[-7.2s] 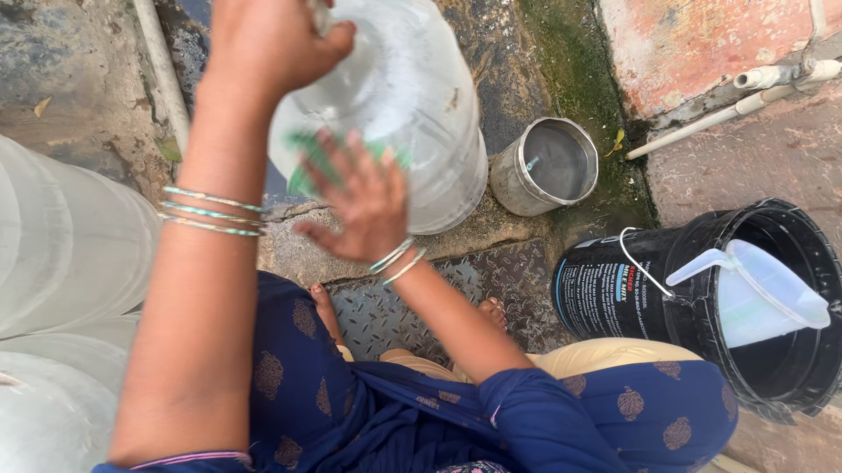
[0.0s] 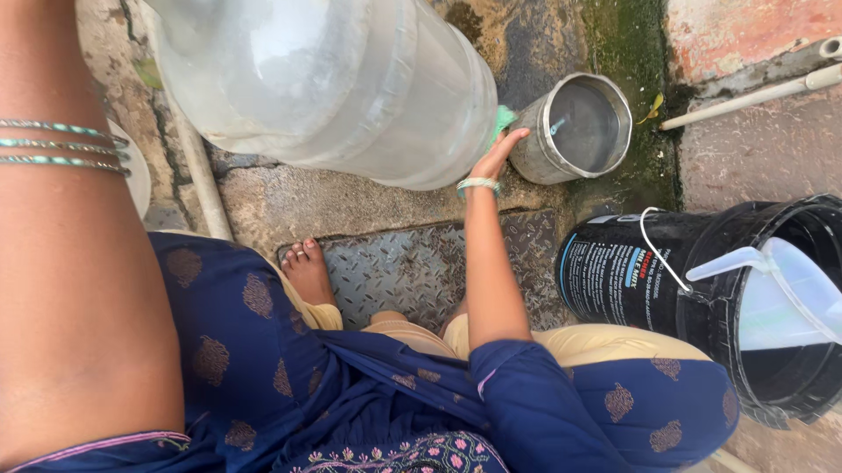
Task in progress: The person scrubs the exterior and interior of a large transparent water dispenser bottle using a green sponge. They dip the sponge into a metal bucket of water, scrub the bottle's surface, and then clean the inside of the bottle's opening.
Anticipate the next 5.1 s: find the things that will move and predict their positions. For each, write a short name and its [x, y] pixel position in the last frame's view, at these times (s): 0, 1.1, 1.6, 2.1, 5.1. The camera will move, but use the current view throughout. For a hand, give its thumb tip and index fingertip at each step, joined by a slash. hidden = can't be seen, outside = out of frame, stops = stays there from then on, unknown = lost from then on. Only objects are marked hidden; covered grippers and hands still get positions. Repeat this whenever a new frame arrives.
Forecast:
large transparent water bottle: hidden [332, 85] [342, 83] [355, 79] [343, 114]
green sponge: [501, 125] [444, 35] outside outside [502, 102]
right hand: [533, 127]/[499, 115] [470, 41]/[443, 40] [490, 20]/outside outside [473, 105]/[503, 97]

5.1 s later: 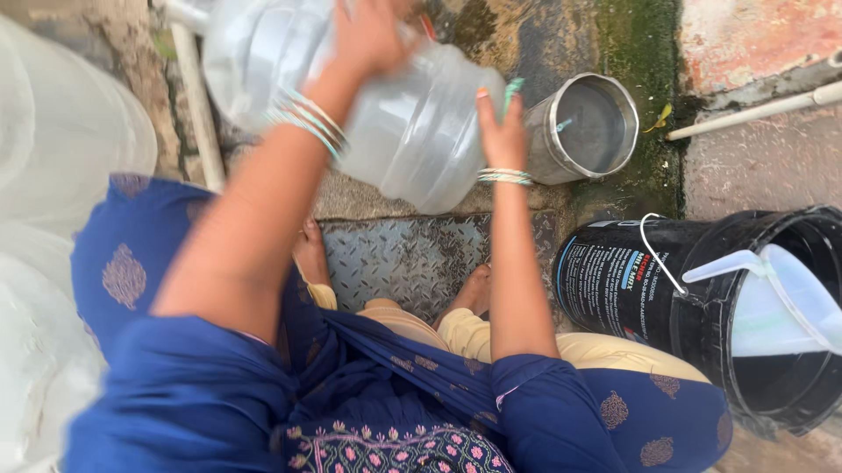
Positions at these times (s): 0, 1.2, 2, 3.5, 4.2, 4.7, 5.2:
large transparent water bottle: [355, 99] [357, 38] [387, 52] [383, 60] [389, 79] [423, 100] [421, 84]
green sponge: [510, 96] [500, 103] [614, 110] hidden [542, 37] [514, 50] [430, 32]
right hand: [482, 96]/[512, 92] [540, 117]/[485, 97] [602, 118]/[608, 104] [555, 96]/[521, 99] [537, 69]/[537, 59] [483, 53]/[521, 30] [410, 58]/[438, 11]

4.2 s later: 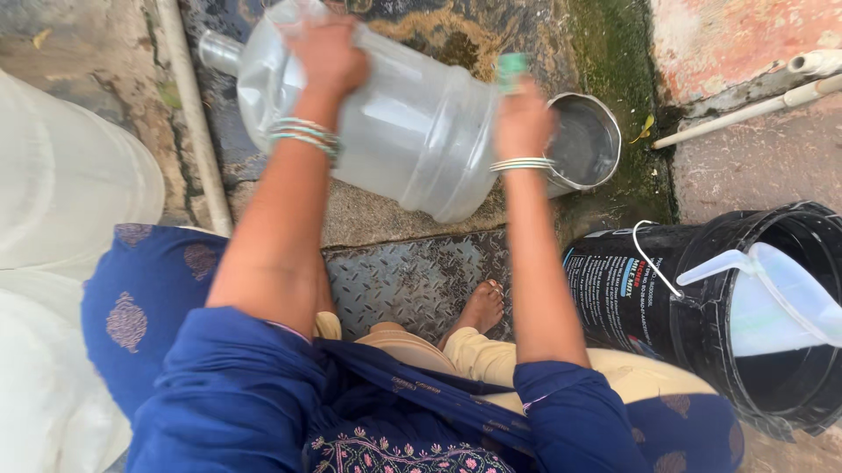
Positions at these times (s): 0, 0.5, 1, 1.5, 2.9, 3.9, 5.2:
large transparent water bottle: [372, 116] [406, 133] [403, 119] [408, 91] [400, 114] [399, 106] [408, 128]
green sponge: [510, 71] [486, 83] [407, 73] [339, 112] [519, 85] [356, 113] [342, 90]
left hand: [365, 55]/[360, 24] [355, 118]/[319, 101] [315, 93]/[312, 77] [311, 35]/[313, 27] [297, 43]/[306, 45] [304, 33]/[304, 31] [306, 78]/[271, 80]
right hand: [509, 99]/[508, 90] [458, 88]/[491, 66] [391, 97]/[413, 54] [336, 153]/[349, 101] [482, 95]/[513, 86] [346, 154]/[372, 105] [343, 128]/[357, 85]

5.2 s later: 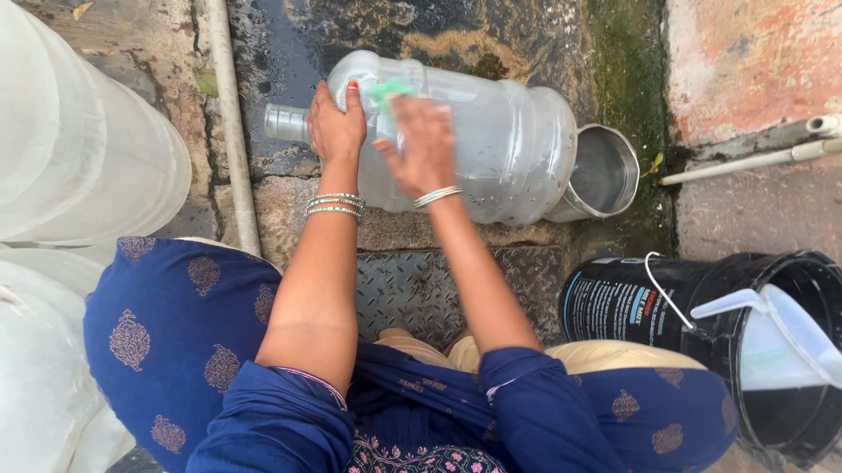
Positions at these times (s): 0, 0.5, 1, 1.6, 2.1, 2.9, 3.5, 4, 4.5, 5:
large transparent water bottle: [445, 141] [443, 137] [448, 122] [447, 145] [445, 143] [445, 132] [438, 127] [442, 133] [448, 126] [447, 121]
green sponge: [391, 97] [419, 108] [586, 150] [566, 115] [562, 115] [582, 174] [579, 145] [592, 105] [446, 94] [424, 138]
left hand: [355, 81]/[316, 79] [349, 72]/[327, 55] [351, 75]/[331, 52] [375, 87]/[343, 55] [371, 81]/[351, 52] [342, 52]/[338, 38] [383, 77]/[358, 27] [375, 94]/[323, 63] [349, 78]/[324, 55] [350, 65]/[324, 44]
right hand: [388, 134]/[405, 94] [397, 137]/[432, 97] [570, 151]/[580, 137] [511, 119]/[552, 104] [490, 120]/[531, 104] [546, 154]/[568, 154] [532, 127]/[568, 138] [548, 101]/[578, 100] [419, 120]/[429, 99] [373, 151]/[392, 116]

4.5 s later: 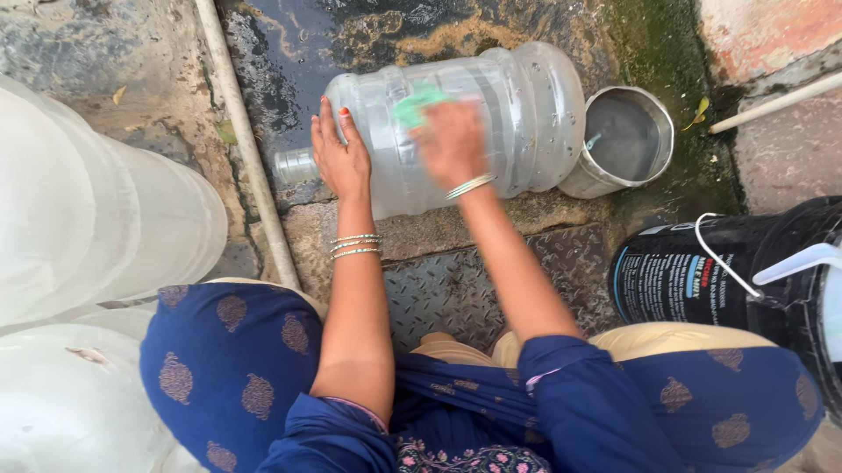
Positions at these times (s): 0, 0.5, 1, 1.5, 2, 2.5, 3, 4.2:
large transparent water bottle: [450, 129] [448, 125] [441, 117] [447, 141] [444, 136] [449, 136] [442, 138] [435, 46]
green sponge: [424, 106] [412, 154] [589, 120] [574, 99] [520, 106] [593, 131] [361, 132] [543, 209]
left hand: [344, 107]/[320, 91] [343, 95]/[318, 80] [326, 118]/[305, 100] [350, 104]/[308, 104] [348, 90]/[311, 90] [343, 114]/[313, 103] [342, 96]/[308, 88] [247, 141]/[269, 125]
right hand: [417, 131]/[424, 109] [379, 171]/[389, 134] [554, 111]/[599, 100] [510, 101]/[555, 78] [483, 140]/[516, 102] [554, 108]/[588, 121] [355, 183]/[368, 132] outside

